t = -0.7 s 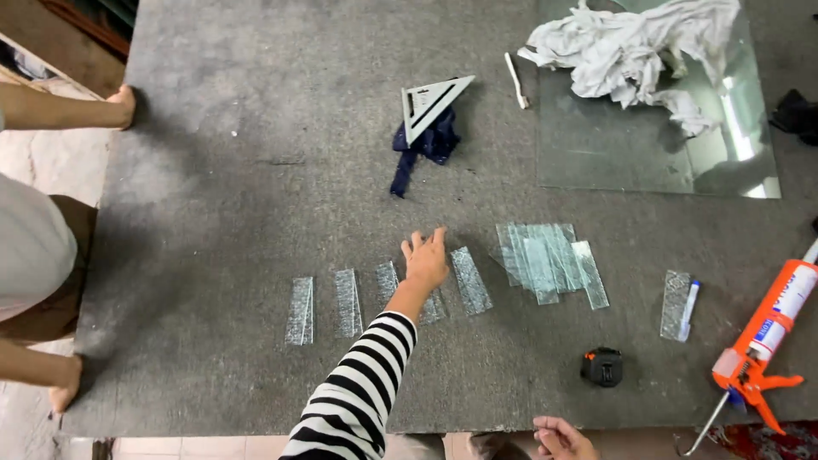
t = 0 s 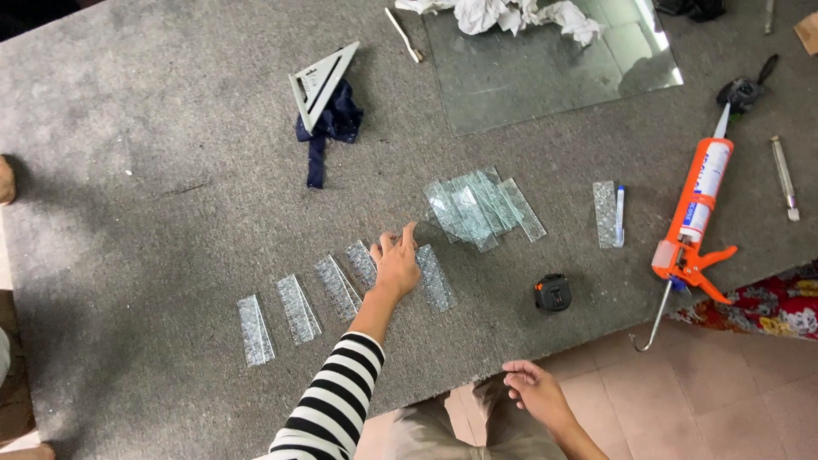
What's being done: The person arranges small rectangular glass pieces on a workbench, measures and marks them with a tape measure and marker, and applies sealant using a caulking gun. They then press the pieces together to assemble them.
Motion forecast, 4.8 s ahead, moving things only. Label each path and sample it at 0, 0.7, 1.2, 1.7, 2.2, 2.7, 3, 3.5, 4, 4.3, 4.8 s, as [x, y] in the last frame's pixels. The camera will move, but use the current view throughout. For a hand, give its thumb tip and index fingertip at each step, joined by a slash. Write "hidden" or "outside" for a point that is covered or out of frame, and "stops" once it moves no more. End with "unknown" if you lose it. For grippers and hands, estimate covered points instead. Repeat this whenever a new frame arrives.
stacked patterned glass strips: [435, 277] [468, 361] [468, 361] [469, 362] [458, 366] [369, 399] [326, 416] [335, 430] outside outside outside
stacked patterned glass strips: [368, 270] [368, 270] [368, 270] [368, 270] [368, 270] [368, 270] [372, 272] [413, 324] [432, 356] stops
left hand: [402, 266]/[415, 225] [434, 358]/[441, 307] [330, 415]/[334, 419] [465, 384]/[463, 374] [462, 384]/[463, 375] [387, 421]/[385, 409] [347, 440]/[348, 429] [350, 452]/[349, 436] outside outside outside
right hand: [512, 377]/[502, 371] [475, 394]/[474, 383] [481, 413]/[476, 384] [484, 408]/[482, 381] [530, 416]/[508, 386] [378, 243]/[349, 241] [362, 244]/[343, 249] [400, 300]/[382, 305] [449, 350]/[431, 330] [451, 413]/[446, 389] [443, 394]/[442, 388]

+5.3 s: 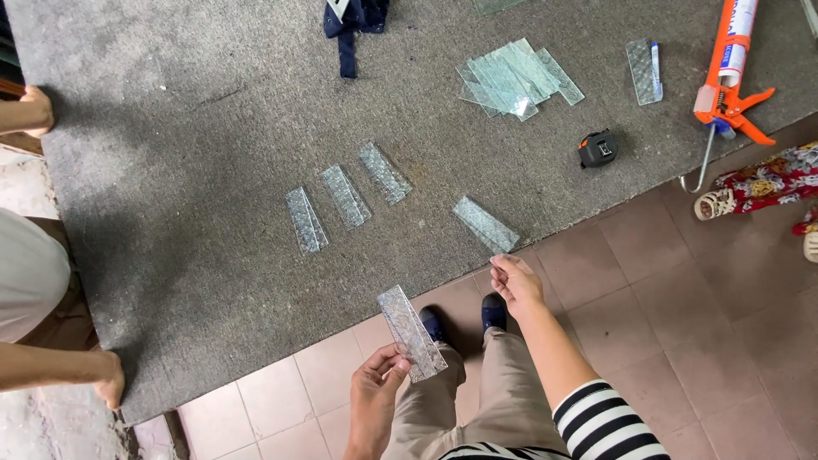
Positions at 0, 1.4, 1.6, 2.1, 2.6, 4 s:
stacked patterned glass strips: [412, 333] [430, 321] [428, 321] [404, 338] outside outside
stacked patterned glass strips: [486, 225] [495, 230] [496, 229] [485, 241] [312, 370] outside
left hand: [408, 362]/[407, 350] [429, 352]/[427, 339] [429, 354]/[425, 340] [411, 372]/[407, 358] outside outside
right hand: [494, 259]/[498, 256] [512, 258]/[516, 257] [516, 257]/[521, 254] [519, 271]/[523, 266] [367, 381]/[366, 372] outside

